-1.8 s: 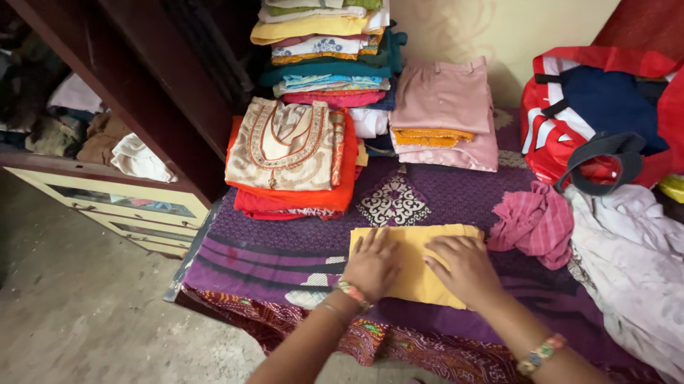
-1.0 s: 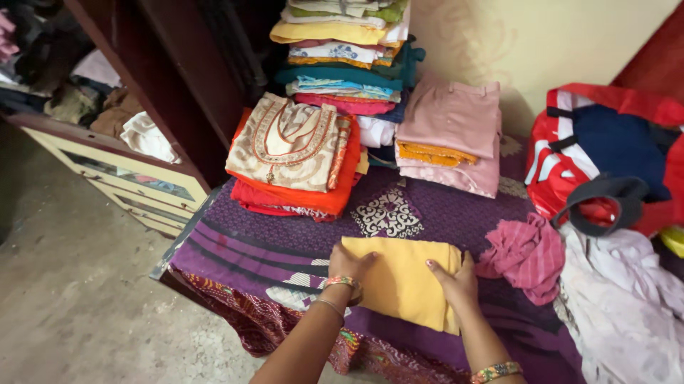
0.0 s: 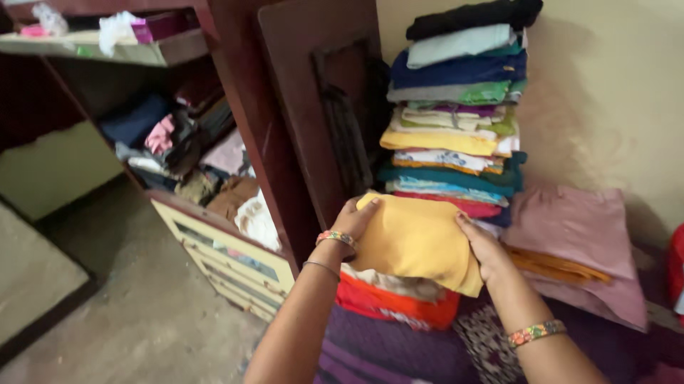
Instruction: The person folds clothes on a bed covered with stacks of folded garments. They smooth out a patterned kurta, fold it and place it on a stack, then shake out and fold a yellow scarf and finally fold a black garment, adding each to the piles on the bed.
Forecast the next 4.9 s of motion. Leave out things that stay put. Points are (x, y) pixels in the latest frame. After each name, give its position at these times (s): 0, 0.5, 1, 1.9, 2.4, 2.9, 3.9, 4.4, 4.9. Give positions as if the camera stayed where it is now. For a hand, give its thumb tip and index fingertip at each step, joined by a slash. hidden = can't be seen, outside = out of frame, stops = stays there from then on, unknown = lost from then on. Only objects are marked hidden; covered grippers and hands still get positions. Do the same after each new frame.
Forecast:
folded yellow scarf: (415, 241) (405, 233) (402, 230) (406, 235) (392, 223) stops
left hand: (376, 200)/(367, 195) (363, 208)/(349, 196) (394, 222)/(392, 203) (397, 233)/(391, 210) (466, 284)/(462, 252) outside outside outside outside
right hand: (457, 216)/(445, 218) (445, 214)/(444, 215) (400, 222)/(406, 206) (405, 233)/(416, 216) (477, 292)/(482, 277) outside outside outside outside

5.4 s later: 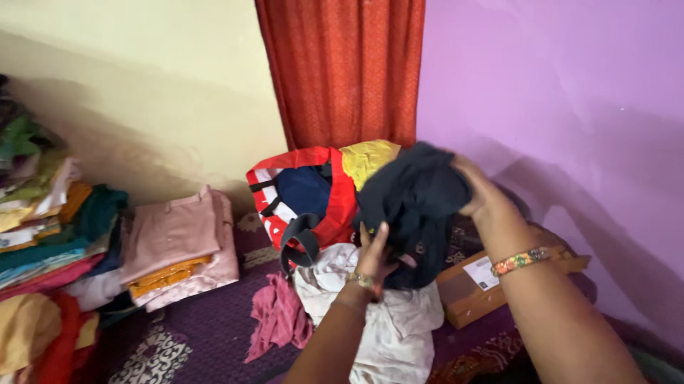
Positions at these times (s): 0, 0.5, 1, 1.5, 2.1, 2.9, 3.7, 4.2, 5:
sheer black garment: (415, 208) (369, 251) (256, 346) outside outside outside outside hidden outside
left hand: (382, 230)/(366, 227) (330, 225)/(344, 215) (219, 336)/(230, 316) outside outside outside unknown
right hand: (438, 164)/(427, 158) (381, 259)/(374, 258) (273, 330)/(270, 312) outside outside outside outside outside outside

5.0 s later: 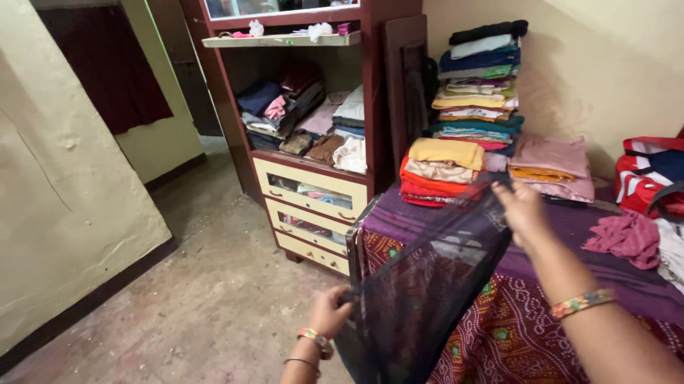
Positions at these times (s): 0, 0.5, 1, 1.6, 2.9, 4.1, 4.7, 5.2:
sheer black garment: (422, 299) (462, 325) (468, 374) (511, 370) (506, 325) (479, 338) (502, 348) (499, 356)
left hand: (352, 303)/(352, 290) (315, 295)/(314, 286) (483, 309)/(485, 296) (505, 294)/(506, 294) (398, 284)/(403, 284) (451, 284)/(450, 283) (381, 279)/(375, 275) (492, 275)/(489, 274)
right hand: (497, 184)/(493, 188) (617, 244)/(624, 261) (481, 329)/(473, 308) (509, 305)/(514, 292) (681, 237)/(675, 243) (539, 260)/(533, 256) (682, 281)/(676, 291) (488, 288)/(476, 279)

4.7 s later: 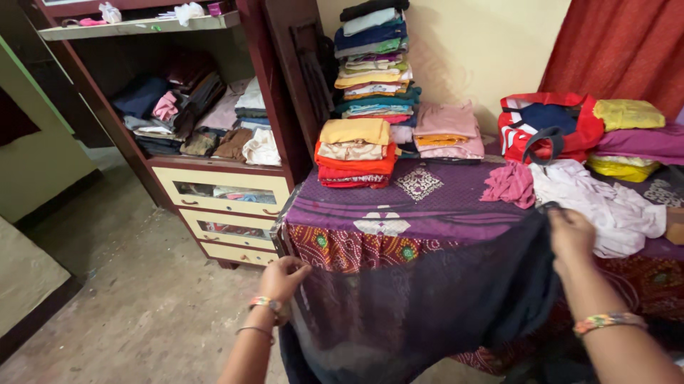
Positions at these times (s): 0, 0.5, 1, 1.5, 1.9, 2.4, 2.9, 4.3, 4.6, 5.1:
sheer black garment: (427, 304) (423, 313) (429, 292) (421, 315) (400, 296) (381, 301) (391, 289) (383, 302) (354, 301) (346, 311)
left hand: (310, 269)/(304, 266) (406, 242)/(405, 241) (361, 267)/(363, 264) (338, 249)/(341, 246) (391, 222)/(392, 219) (371, 229)/(371, 222) (313, 235)/(316, 231) (239, 285)/(246, 285) (234, 276)/(240, 274) (319, 286)/(319, 281)
right hand: (552, 209)/(550, 219) (405, 254)/(395, 248) (514, 204)/(506, 202) (475, 213)/(468, 207) (393, 223)/(392, 215) (392, 222)/(387, 224) (409, 214)/(404, 217) (403, 221)/(399, 226) (356, 198)/(354, 184) (350, 260)/(346, 258)

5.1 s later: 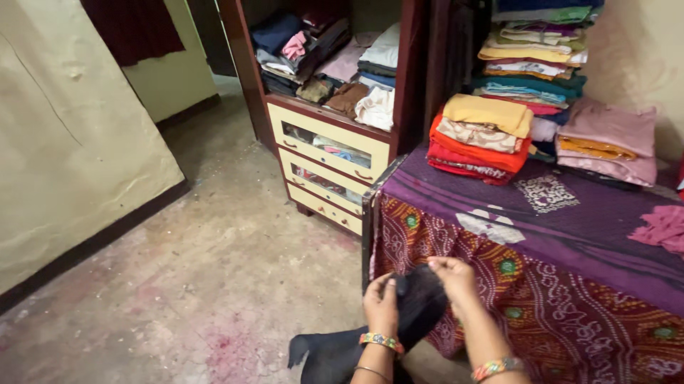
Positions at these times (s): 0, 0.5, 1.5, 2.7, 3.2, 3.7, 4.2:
sheer black garment: (411, 315) (445, 332) (383, 317) (348, 340) (382, 321) (386, 305) (373, 295)
left hand: (391, 279)/(392, 273) (436, 283)/(438, 287) (364, 266)/(359, 255) (396, 284)/(385, 253) (370, 270)/(369, 255) (376, 254)/(375, 244) (379, 238)/(379, 230)
right hand: (431, 264)/(427, 260) (450, 277)/(443, 273) (388, 268)/(383, 267) (407, 262)/(401, 260) (400, 250)/(394, 251) (395, 214)/(386, 215) (386, 207)/(380, 208)

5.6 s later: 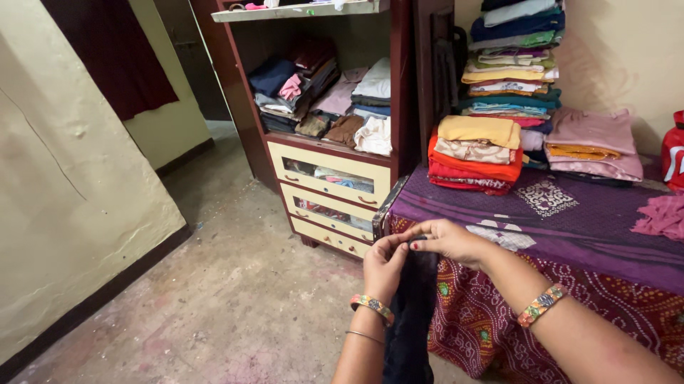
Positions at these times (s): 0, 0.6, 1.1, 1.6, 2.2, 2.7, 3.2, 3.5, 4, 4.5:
sheer black garment: (411, 315) (427, 284) (445, 258) (451, 256) (454, 263) (449, 298) (449, 332) (444, 319) (456, 289) (460, 269)
left hand: (406, 244)/(407, 236) (407, 249)/(397, 238) (423, 261)/(420, 255) (436, 275)/(430, 267) (412, 281)/(409, 281) (381, 257)/(383, 249) (448, 261)/(442, 256) (430, 259)/(426, 251) (387, 257)/(388, 248) (435, 275)/(428, 273)
right hand: (414, 244)/(407, 240) (423, 186)/(419, 189) (426, 156)/(422, 157) (438, 150)/(431, 151) (485, 140)/(479, 141) (544, 208)/(542, 211) (441, 274)/(434, 266) (457, 241)/(449, 237) (472, 188)/(463, 187) (451, 177)/(443, 176)

